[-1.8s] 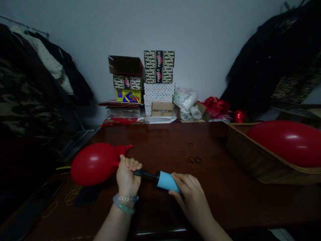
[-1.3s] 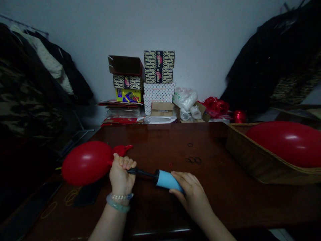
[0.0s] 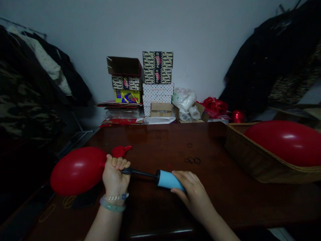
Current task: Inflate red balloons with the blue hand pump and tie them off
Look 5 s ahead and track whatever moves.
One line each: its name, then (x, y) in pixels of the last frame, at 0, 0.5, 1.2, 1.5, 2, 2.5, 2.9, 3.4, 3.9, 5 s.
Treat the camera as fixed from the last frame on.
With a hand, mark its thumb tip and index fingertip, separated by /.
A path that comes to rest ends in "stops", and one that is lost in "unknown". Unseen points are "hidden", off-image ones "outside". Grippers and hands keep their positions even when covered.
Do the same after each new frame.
red balloon: (79, 171) (98, 169) (94, 164) (89, 165) (105, 157) (92, 160) (89, 168) (104, 164) (85, 166) (100, 164)
left hand: (112, 153)/(113, 167) (127, 155)/(129, 169) (123, 152)/(123, 167) (118, 153)/(115, 166) (132, 153)/(132, 169) (123, 152)/(123, 167) (116, 153)/(116, 167) (130, 155)/(132, 170) (116, 151)/(117, 167) (130, 154)/(131, 170)
right hand: (174, 189)/(172, 173) (172, 191)/(170, 176) (171, 191)/(170, 175) (174, 190)/(173, 175) (170, 194)/(168, 179) (170, 192)/(169, 175) (175, 189)/(173, 174) (167, 194)/(165, 179) (173, 188)/(172, 173) (168, 194)/(167, 178)

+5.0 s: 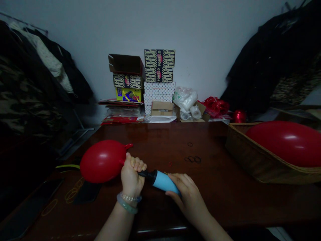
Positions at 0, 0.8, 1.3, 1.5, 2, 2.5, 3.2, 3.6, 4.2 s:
red balloon: (103, 161) (102, 162) (102, 162) (91, 162) (99, 163) (101, 162) (97, 163) (104, 162) (87, 167)
left hand: (132, 152)/(132, 167) (129, 152)/(128, 165) (131, 152)/(132, 167) (122, 150)/(122, 164) (126, 152)/(126, 165) (129, 151)/(129, 166) (124, 152)/(123, 165) (132, 153)/(132, 167) (118, 151)/(117, 165)
right hand: (169, 192)/(168, 176) (171, 189)/(169, 175) (168, 190)/(167, 174) (172, 188)/(171, 173) (172, 189)/(170, 174) (166, 190)/(165, 175) (171, 188)/(170, 174) (167, 190)/(165, 175) (175, 187)/(173, 172)

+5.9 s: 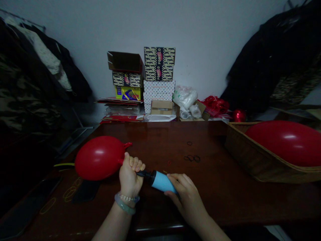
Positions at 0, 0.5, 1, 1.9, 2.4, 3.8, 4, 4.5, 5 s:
red balloon: (99, 158) (86, 162) (95, 164) (80, 163) (95, 163) (100, 166) (94, 159) (94, 163) (105, 155)
left hand: (130, 152)/(130, 167) (119, 150)/(119, 164) (123, 152)/(122, 165) (113, 149)/(114, 164) (124, 151)/(126, 166) (129, 151)/(129, 166) (122, 149)/(121, 164) (122, 151)/(119, 164) (133, 153)/(131, 169)
right hand: (168, 191)/(166, 177) (169, 190)/(168, 174) (171, 189)/(170, 175) (171, 189)/(169, 173) (169, 191)/(166, 175) (168, 191)/(167, 174) (170, 190)/(168, 173) (175, 188)/(171, 173) (167, 194)/(164, 177)

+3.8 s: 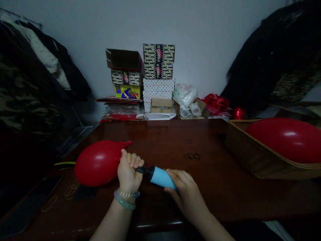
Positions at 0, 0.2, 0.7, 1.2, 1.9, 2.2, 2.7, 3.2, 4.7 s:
red balloon: (98, 163) (92, 156) (92, 160) (104, 152) (90, 162) (93, 155) (94, 159) (83, 161) (95, 158)
left hand: (128, 149)/(128, 163) (121, 147)/(120, 161) (121, 148)/(118, 161) (132, 150)/(130, 166) (122, 148)/(119, 161) (127, 148)/(125, 162) (127, 147)/(126, 162) (120, 147)/(120, 161) (125, 147)/(125, 163)
right hand: (168, 187)/(166, 171) (170, 186)/(167, 170) (174, 185)/(171, 170) (167, 190)/(164, 174) (173, 185)/(170, 169) (170, 187)/(166, 171) (168, 188)/(165, 171) (173, 185)/(170, 169) (170, 186)/(167, 170)

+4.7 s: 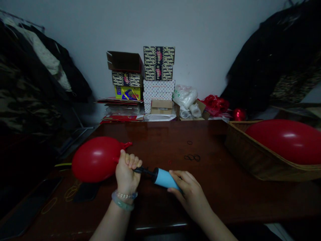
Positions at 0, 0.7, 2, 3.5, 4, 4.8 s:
red balloon: (97, 159) (86, 161) (86, 162) (93, 163) (98, 163) (99, 161)
left hand: (127, 149)/(126, 165) (119, 148)/(120, 163) (119, 147)/(119, 162) (123, 151)/(122, 165) (126, 149)/(127, 164) (130, 150)/(130, 164)

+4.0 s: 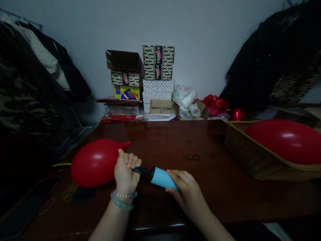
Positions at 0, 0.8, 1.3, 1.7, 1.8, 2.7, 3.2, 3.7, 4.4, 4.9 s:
red balloon: (96, 163) (97, 161) (82, 168) (91, 162) (92, 163) (84, 163) (94, 160) (82, 167) (95, 163) (81, 166)
left hand: (124, 149)/(125, 164) (128, 150)/(129, 164) (119, 149)/(119, 163) (122, 150)/(123, 163) (123, 150)/(124, 163) (118, 149)/(118, 163) (127, 151)/(128, 166) (118, 148)/(120, 162) (125, 151)/(128, 165) (116, 149)/(118, 162)

